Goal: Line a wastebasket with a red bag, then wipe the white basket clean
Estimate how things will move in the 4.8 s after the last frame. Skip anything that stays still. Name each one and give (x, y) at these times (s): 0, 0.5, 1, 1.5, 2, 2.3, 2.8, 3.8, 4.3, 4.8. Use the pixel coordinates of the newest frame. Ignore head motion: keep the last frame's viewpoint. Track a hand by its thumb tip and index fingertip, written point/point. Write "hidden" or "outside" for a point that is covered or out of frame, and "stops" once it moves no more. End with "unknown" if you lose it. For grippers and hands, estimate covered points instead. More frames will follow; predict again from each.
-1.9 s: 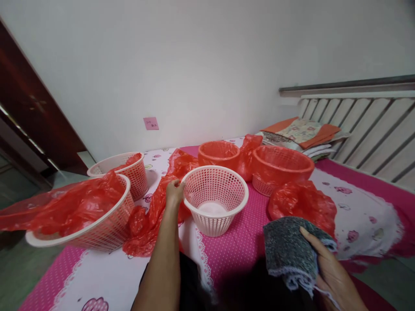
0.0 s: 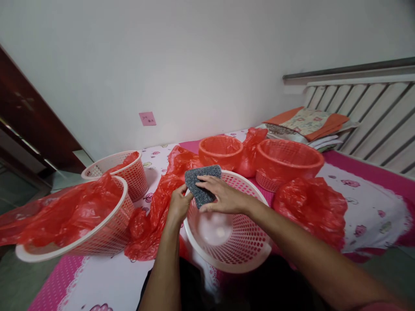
white mesh wastebasket: (226, 222) (230, 228) (230, 230) (232, 230) (231, 229) (231, 229) (230, 228) (230, 228) (228, 227) (226, 224)
grey cleaning cloth: (202, 183) (207, 182) (209, 182) (220, 179) (230, 183) (235, 184) (243, 189) (263, 214) (267, 234) (266, 231)
left hand: (199, 189)/(200, 183) (203, 192)/(203, 186) (202, 196)/(199, 192) (199, 198)/(197, 193) (200, 196)/(197, 192) (199, 195)/(197, 191) (198, 195)/(198, 189) (200, 196)/(202, 186) (200, 194)/(200, 187) (199, 195)/(200, 191)
right hand: (199, 210)/(193, 185) (202, 198)/(188, 180) (202, 193)/(196, 186) (213, 186)/(206, 178) (232, 184)/(225, 176) (236, 185)/(234, 180) (244, 190)/(249, 188) (266, 217)/(267, 214) (268, 241)/(265, 237) (281, 221)/(268, 221)

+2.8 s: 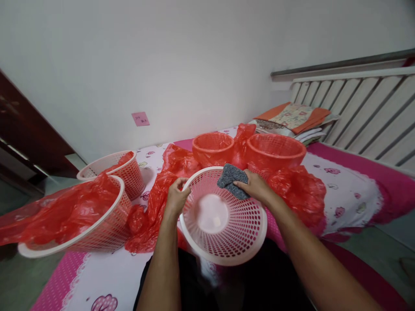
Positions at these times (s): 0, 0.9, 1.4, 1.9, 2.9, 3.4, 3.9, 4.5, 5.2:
grey cleaning cloth: (234, 181) (252, 201) (255, 218) (254, 217) (246, 207) (208, 187) (204, 203) (197, 229) (226, 255)
left hand: (192, 188)/(192, 183) (194, 188)/(195, 180) (193, 187)/(193, 181) (192, 188)/(193, 184) (194, 180)/(198, 178) stops
right hand: (235, 182)/(239, 180) (254, 204)/(255, 202) (254, 223)/(253, 221) (267, 206)/(257, 208) (249, 192)/(246, 191) (210, 177)/(209, 177) unknown

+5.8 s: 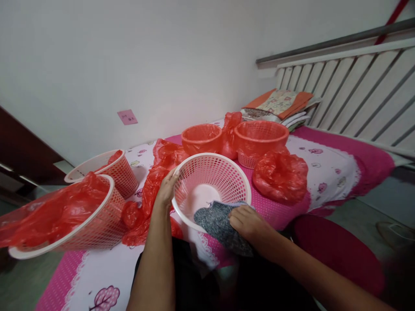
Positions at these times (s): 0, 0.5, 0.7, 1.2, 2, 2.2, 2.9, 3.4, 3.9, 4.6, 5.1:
white mesh wastebasket: (211, 193) (208, 181) (209, 186) (210, 187) (212, 188) (211, 189) (204, 183) (207, 186) (209, 189) stops
grey cleaning cloth: (222, 225) (190, 204) (181, 209) (186, 216) (231, 213) (228, 217) (197, 218) (196, 227) (220, 221) (230, 214) (223, 223)
left hand: (182, 171)/(185, 167) (179, 174)/(177, 168) (178, 180)/(177, 171) (180, 184)/(181, 172) (183, 183)/(183, 171) (183, 182)/(183, 172) (177, 179)/(175, 169) (177, 185)/(176, 169) (180, 184)/(180, 167) (181, 182)/(180, 167) (182, 180)/(182, 172)
right hand: (233, 222)/(232, 229) (199, 204)/(196, 209) (186, 212)/(185, 215) (194, 222)/(193, 226) (250, 215)/(242, 218) (247, 219)/(239, 222) (208, 213)/(205, 221) (207, 225)/(204, 232) (237, 223)/(231, 227) (247, 217)/(240, 219) (242, 225)/(234, 229)

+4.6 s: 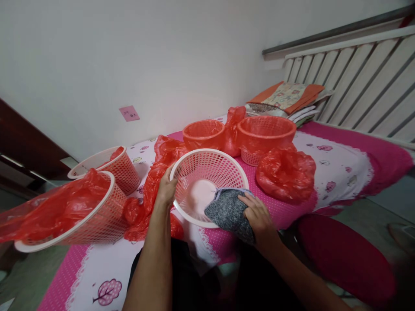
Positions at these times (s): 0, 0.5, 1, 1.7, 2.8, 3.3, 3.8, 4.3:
grey cleaning cloth: (231, 213) (224, 222) (196, 222) (194, 217) (206, 214) (221, 211) (231, 213) (230, 217)
right hand: (248, 217)/(241, 218) (242, 225)/(235, 229) (189, 230)/(187, 231) (186, 221)/(182, 201) (219, 217)/(215, 220) (240, 207)/(230, 207) (252, 213)/(245, 193) (244, 214)/(236, 209)

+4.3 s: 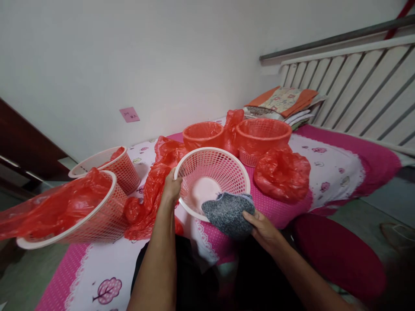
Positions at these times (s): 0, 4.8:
grey cleaning cloth: (229, 214) (247, 189)
right hand: (242, 211)/(235, 207) (256, 183)/(255, 181)

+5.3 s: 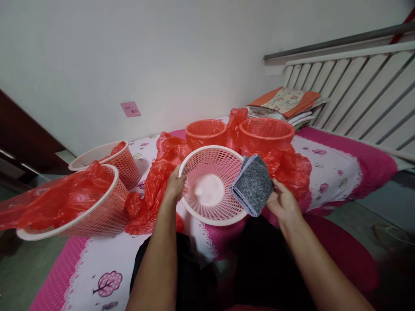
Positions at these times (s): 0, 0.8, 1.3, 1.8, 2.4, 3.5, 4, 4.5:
white mesh wastebasket: (213, 185) (217, 186) (222, 194) (223, 195) (224, 197) (221, 191) (220, 190) hidden
grey cleaning cloth: (252, 185) (237, 163) (210, 160) (208, 159) (209, 164) (228, 162) (240, 170) (246, 192)
left hand: (187, 177)/(190, 166) (189, 179)/(193, 165) (192, 179)/(197, 170) (192, 181)/(199, 167) (192, 181)/(199, 165) (191, 179)/(195, 166) (189, 179)/(193, 167) unknown
right hand: (270, 178)/(268, 176) (232, 155)/(232, 153) (192, 167)/(185, 163) (198, 161)/(196, 160) (207, 165)/(205, 154) (214, 158)/(217, 153) (232, 164)/(237, 159) (246, 183)/(250, 181)

